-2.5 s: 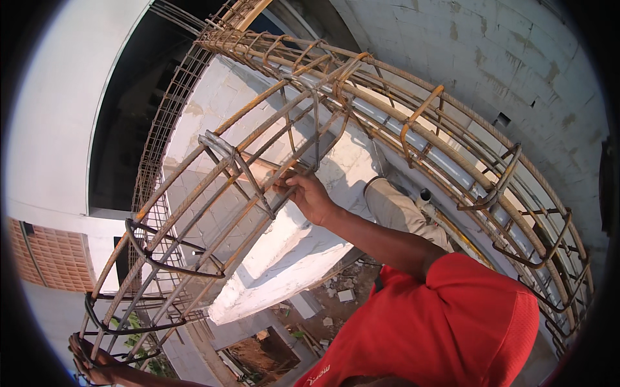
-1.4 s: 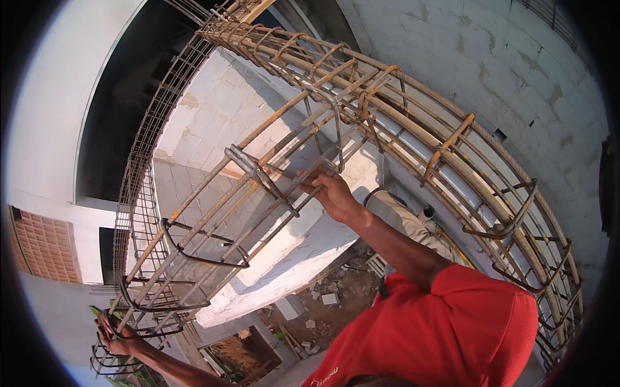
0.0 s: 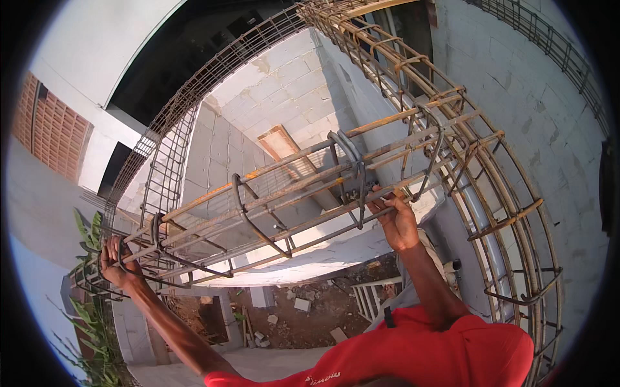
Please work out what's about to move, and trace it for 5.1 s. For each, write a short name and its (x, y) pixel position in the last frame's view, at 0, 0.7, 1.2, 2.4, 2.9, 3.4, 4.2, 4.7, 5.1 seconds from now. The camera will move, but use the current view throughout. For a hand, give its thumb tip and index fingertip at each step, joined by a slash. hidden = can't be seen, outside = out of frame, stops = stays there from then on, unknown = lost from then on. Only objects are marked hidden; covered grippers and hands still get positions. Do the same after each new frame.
short steel rebar cage: (257, 215) (255, 195) (259, 172) (251, 153) (253, 150) (239, 201) (283, 183) (284, 180) (289, 173)
left hand: (101, 243)/(105, 252) (137, 227)/(140, 234) (139, 220)/(139, 216) (139, 215)/(140, 209) (137, 219)/(139, 211) (138, 220)/(140, 209) (136, 223)/(137, 213) (137, 222)/(139, 210) (135, 216)/(139, 203)
right hand: (389, 202)/(383, 191) (396, 182)/(390, 168) (397, 170)/(391, 171) (397, 163)/(392, 167) (399, 161)/(394, 166) (397, 218)/(402, 217) (498, 151)/(509, 138) (489, 145)/(506, 135) (488, 158)/(509, 137)

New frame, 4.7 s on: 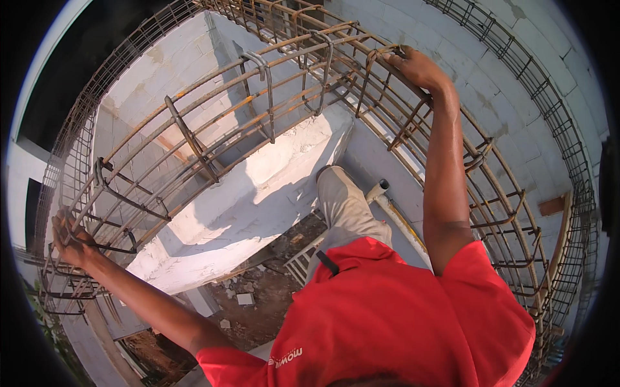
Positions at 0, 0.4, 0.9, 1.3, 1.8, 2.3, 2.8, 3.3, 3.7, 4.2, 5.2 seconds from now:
short steel rebar cage: (192, 140) (196, 133) (203, 130) (204, 130) (197, 134) (194, 132) (191, 139) (192, 137) (189, 147) (198, 140) (188, 174)
left hand: (57, 228)/(56, 217) (54, 225)/(56, 208) (53, 224)/(56, 207) (52, 224)/(54, 207) (51, 226)/(55, 209) (50, 225)/(55, 208) (59, 264)/(58, 253) (156, 98)/(145, 115) (160, 104)/(143, 124) (134, 124)/(131, 118) (157, 128)/(154, 163)
right hand: (388, 58)/(403, 54) (389, 71)/(406, 57) (397, 77)/(409, 54) (401, 75)/(410, 53) (399, 78)/(406, 55) (397, 78)/(405, 54) (393, 79)/(407, 55) (394, 78)/(404, 68) (402, 70)/(411, 66) (398, 81)/(413, 62) (393, 92)/(407, 74)

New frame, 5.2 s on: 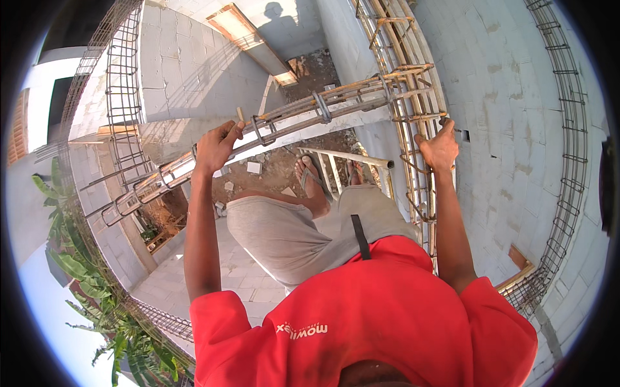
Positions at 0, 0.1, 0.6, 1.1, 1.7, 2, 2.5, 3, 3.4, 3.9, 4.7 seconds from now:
short steel rebar cage: (254, 133) (257, 132) (251, 132) (233, 132) (225, 133) (224, 131) (228, 136) (222, 142) (224, 135) (224, 138) (253, 141)
left hand: (240, 124)/(235, 140) (241, 123)/(237, 138) (250, 122)/(247, 123) (186, 114)/(179, 115) (163, 158)/(168, 183) (155, 161)/(165, 187) (161, 165)/(171, 181) (163, 163)/(169, 187) (163, 162)/(168, 187) (162, 162)/(169, 181) (156, 166)/(159, 174)
right hand: (420, 136)/(443, 125) (419, 136)/(444, 125) (422, 131)/(445, 116) (421, 127)/(444, 115) (420, 123)/(447, 109) (421, 126)/(447, 111) (423, 131)/(446, 115) (422, 133)/(447, 117) (421, 129)/(444, 113) (421, 131)/(445, 117) (419, 138)/(442, 128)

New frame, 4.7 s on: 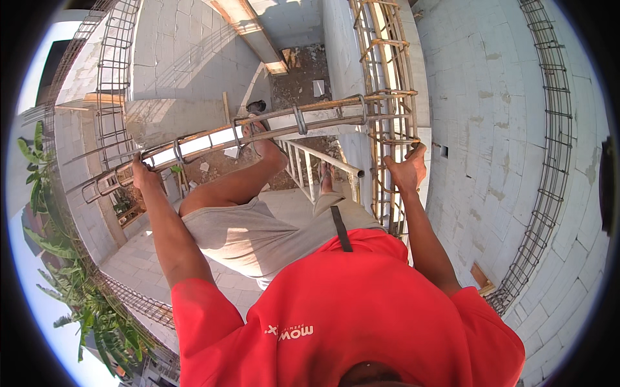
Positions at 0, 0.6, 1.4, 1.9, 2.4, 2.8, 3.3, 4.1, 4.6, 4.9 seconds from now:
short steel rebar cage: (232, 134) (200, 140) (203, 138) (201, 137) (208, 134) (239, 129) (239, 135) (234, 138) stops
left hand: (138, 151)/(140, 159) (145, 148)/(149, 168) (143, 146)/(149, 166) (147, 146)/(150, 168) (139, 146)/(149, 155) (136, 147)/(141, 147) (135, 153)/(140, 155) (112, 162)/(116, 162) (108, 162)/(111, 165) (108, 166)/(111, 166)
right hand: (390, 158)/(413, 151) (394, 152)/(421, 140) (396, 145)/(423, 136) (394, 152)/(420, 142) (388, 156)/(415, 145) (386, 157)/(413, 151) (411, 115)/(414, 122) (407, 115)/(412, 129) stops

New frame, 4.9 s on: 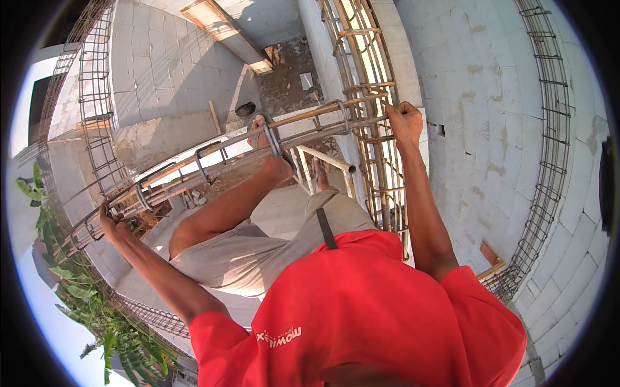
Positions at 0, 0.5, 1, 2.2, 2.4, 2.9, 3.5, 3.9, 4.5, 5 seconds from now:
short steel rebar cage: (206, 163) (208, 164) (221, 161) (213, 170) (219, 169) (218, 169) (219, 172) (214, 172) (200, 153) (206, 146)
left hand: (103, 202)/(105, 202) (103, 209)/(103, 205) (128, 191)/(131, 189) (108, 214)/(111, 217) (107, 229)/(111, 232) (108, 235)/(113, 236) (111, 245)/(113, 245) (93, 258)/(92, 252) (54, 229)/(53, 220) (86, 189)/(91, 191)
right hand: (389, 107)/(397, 120) (388, 104)/(396, 119) (394, 107)/(400, 119) (390, 120)/(399, 119) (396, 120)/(403, 112) (384, 97)/(396, 108) (391, 101)/(403, 106) (394, 100)/(401, 106) (394, 98)/(403, 106) (396, 99)/(408, 106)

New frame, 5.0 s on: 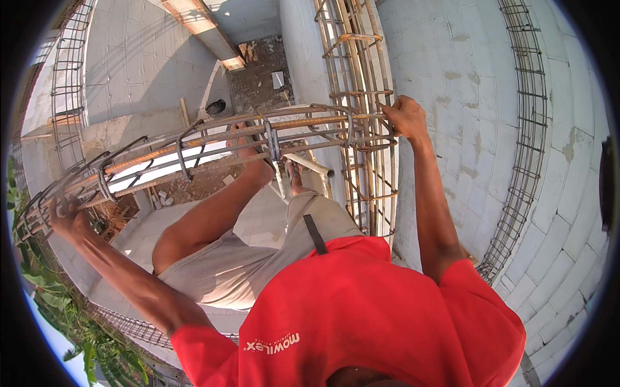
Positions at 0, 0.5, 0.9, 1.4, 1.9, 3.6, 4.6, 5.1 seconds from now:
short steel rebar cage: (189, 150) (129, 151) (137, 147) (137, 150) (201, 140) stops
left hand: (56, 197)/(60, 198) (64, 167)/(67, 163) (83, 156)/(87, 155) (90, 153)/(93, 154) (86, 158)/(89, 160) (83, 169)/(85, 167) (85, 168)/(87, 166) (83, 168)/(87, 171)
right hand: (387, 107)/(397, 115) (394, 97)/(400, 105) (391, 101)/(400, 106) (386, 106)/(397, 109) (390, 109)/(394, 111) (404, 103)/(400, 115) (388, 123)/(385, 133) (388, 124)/(384, 133)

